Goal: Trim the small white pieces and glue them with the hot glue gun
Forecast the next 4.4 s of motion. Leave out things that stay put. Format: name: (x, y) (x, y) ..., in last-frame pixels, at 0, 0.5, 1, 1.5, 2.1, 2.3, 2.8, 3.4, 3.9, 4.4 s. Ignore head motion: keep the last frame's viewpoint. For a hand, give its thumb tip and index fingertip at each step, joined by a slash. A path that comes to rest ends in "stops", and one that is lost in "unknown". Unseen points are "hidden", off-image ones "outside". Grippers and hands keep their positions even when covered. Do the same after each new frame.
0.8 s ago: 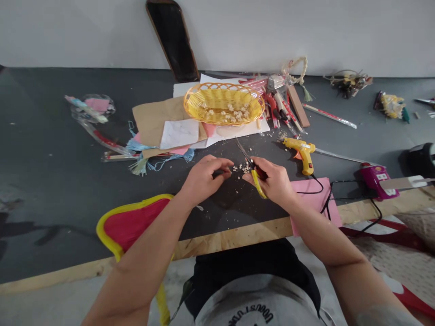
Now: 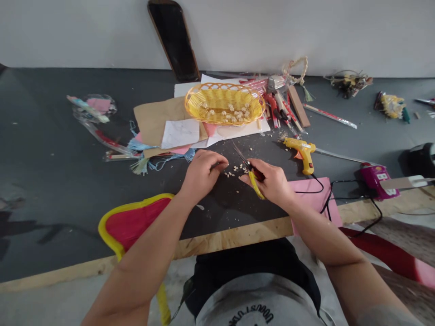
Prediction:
yellow and red handled scissors: (250, 169) (244, 177) (250, 169) (250, 171) (249, 172) (247, 175) (244, 178) (245, 178) (254, 167) (257, 162)
small white piece: hidden hidden hidden (229, 174) (226, 162) (225, 163) (227, 167) (228, 167) hidden hidden
left hand: (226, 164)/(227, 166) (232, 166)/(228, 164) (226, 166)/(226, 167) (225, 174)/(228, 175) (227, 162)/(224, 158) (228, 163)/(221, 158) (231, 167)/(217, 151) (231, 168)/(216, 152) (231, 168)/(226, 162) (225, 172)/(231, 170)
right hand: (242, 176)/(243, 165) (234, 185)/(237, 171) (239, 178)/(243, 167) (240, 178)/(243, 167) (239, 179)/(243, 169) (237, 183)/(240, 170) (235, 186)/(237, 171) (235, 187)/(237, 174) (243, 174)/(246, 164) (248, 169)/(251, 159)

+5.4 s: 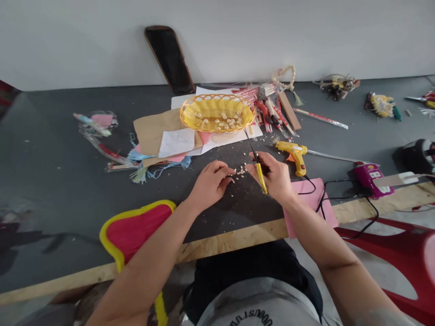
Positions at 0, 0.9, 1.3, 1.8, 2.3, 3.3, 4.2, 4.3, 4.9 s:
yellow and red handled scissors: (257, 161) (253, 163) (250, 165) (240, 179) (238, 181) (238, 182) (238, 182) (238, 183) (258, 160)
small white piece: hidden hidden (227, 169) (216, 167) (219, 173) (219, 174) (220, 175) (220, 174) hidden
left hand: (229, 177)/(234, 174) (235, 169)/(234, 173) (231, 168)/(226, 171) (218, 169)/(216, 167) (222, 171)/(216, 162) (223, 174)/(216, 162) (223, 173)/(217, 163) (223, 173)/(217, 163) (220, 173)/(225, 171)
right hand: (246, 166)/(248, 159) (245, 168)/(246, 159) (241, 171)/(245, 164) (232, 184)/(233, 172) (230, 187)/(230, 174) (231, 186)/(230, 174) (229, 189)/(231, 174) (229, 188)/(231, 175) (246, 166)/(249, 156)

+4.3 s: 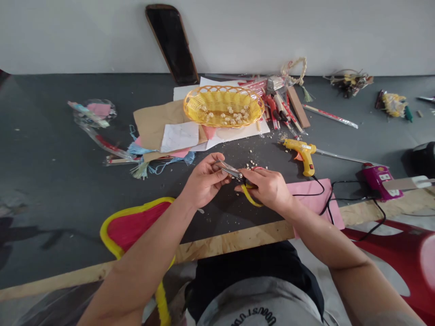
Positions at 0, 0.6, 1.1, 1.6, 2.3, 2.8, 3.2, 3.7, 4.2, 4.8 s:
yellow and red handled scissors: (245, 181) (268, 159) (267, 160) (265, 160) (260, 165) (249, 176) (247, 179) stops
left hand: (232, 171)/(224, 161) (226, 170)/(231, 169) (227, 169)/(233, 169) (234, 173)/(236, 172) (234, 162)/(229, 163) (230, 164)/(223, 160) (233, 168)/(219, 153) (234, 170)/(221, 154) stops
right hand: (236, 186)/(237, 172) (255, 165)/(257, 154) (255, 166)/(256, 155) (254, 166)/(255, 157) (250, 171)/(252, 160) (240, 181)/(241, 171) (238, 184)/(239, 174) (238, 185)/(239, 173) (238, 183)/(239, 174) (236, 187)/(238, 171)

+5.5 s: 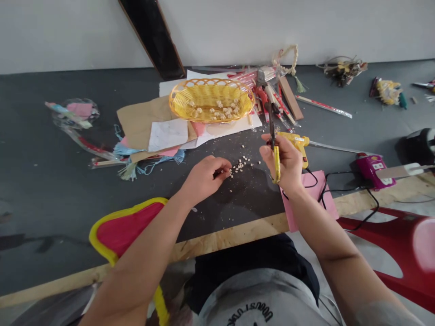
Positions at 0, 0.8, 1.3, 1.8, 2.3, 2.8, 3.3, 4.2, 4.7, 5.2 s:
yellow and red handled scissors: (274, 145) (271, 145) (258, 155) (239, 174) (239, 175) (240, 176) (244, 168) (253, 159) (254, 157) (241, 173)
small white piece: hidden hidden (228, 158) (220, 165) (221, 166) (222, 166) (222, 166) hidden hidden hidden
left hand: (226, 172)/(230, 171) (242, 147)/(247, 148) (230, 157)/(226, 155) (223, 164)/(209, 151) (225, 165)/(208, 151) (227, 166)/(208, 152) (224, 164)/(212, 152) (214, 167)/(223, 167) (219, 167)/(222, 167) (220, 166)/(215, 163)
right hand: (262, 147)/(262, 140) (257, 149)/(257, 143) (244, 162)/(247, 153) (231, 181)/(232, 169) (231, 182)/(232, 170) (231, 182)/(235, 173) (233, 174)/(237, 164) (241, 164)/(244, 155) (242, 164)/(245, 154) (231, 180)/(232, 168)

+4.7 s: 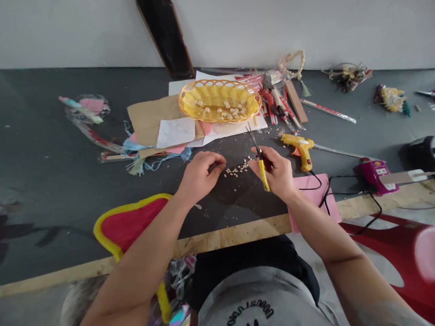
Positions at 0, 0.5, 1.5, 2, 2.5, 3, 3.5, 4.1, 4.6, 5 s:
yellow and red handled scissors: (260, 157) (246, 172) (242, 176) (243, 176) (260, 157) (278, 146) (280, 141) (334, 125) (326, 129) (331, 131)
left hand: (224, 165)/(227, 166) (226, 164)/(221, 161) (230, 167)/(218, 152) (229, 167)/(219, 152) (230, 170)/(227, 160) (215, 163)/(221, 160) (222, 162)/(224, 164) (220, 159)/(224, 159) (219, 155)/(219, 153) (218, 153)/(216, 152)
right hand: (248, 163)/(251, 154) (237, 179)/(237, 167) (234, 182)/(234, 168) (234, 181)/(235, 169) (247, 162)/(250, 154) (269, 146)/(264, 142) (266, 146)/(274, 129) (330, 132)/(333, 125) (320, 138)/(323, 140) (302, 157)/(308, 162)

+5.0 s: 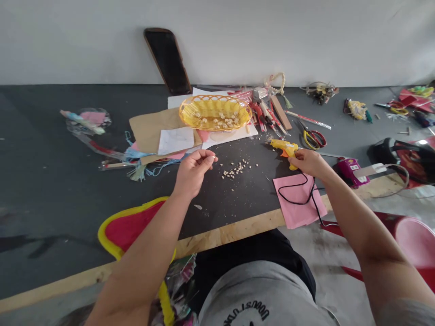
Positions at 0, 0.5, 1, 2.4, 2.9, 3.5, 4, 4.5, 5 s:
yellow hot glue gun: (287, 150) (293, 128) (258, 155) (252, 157) (252, 157) (252, 156) (253, 156) (271, 143) (283, 153)
right hand: (289, 159)/(294, 162) (286, 151)/(289, 143) (260, 166)/(254, 158) (255, 165)/(254, 161) (255, 165)/(254, 160) (256, 165)/(255, 159) (256, 164)/(255, 159) (275, 145)/(270, 148) (285, 159)/(286, 153)

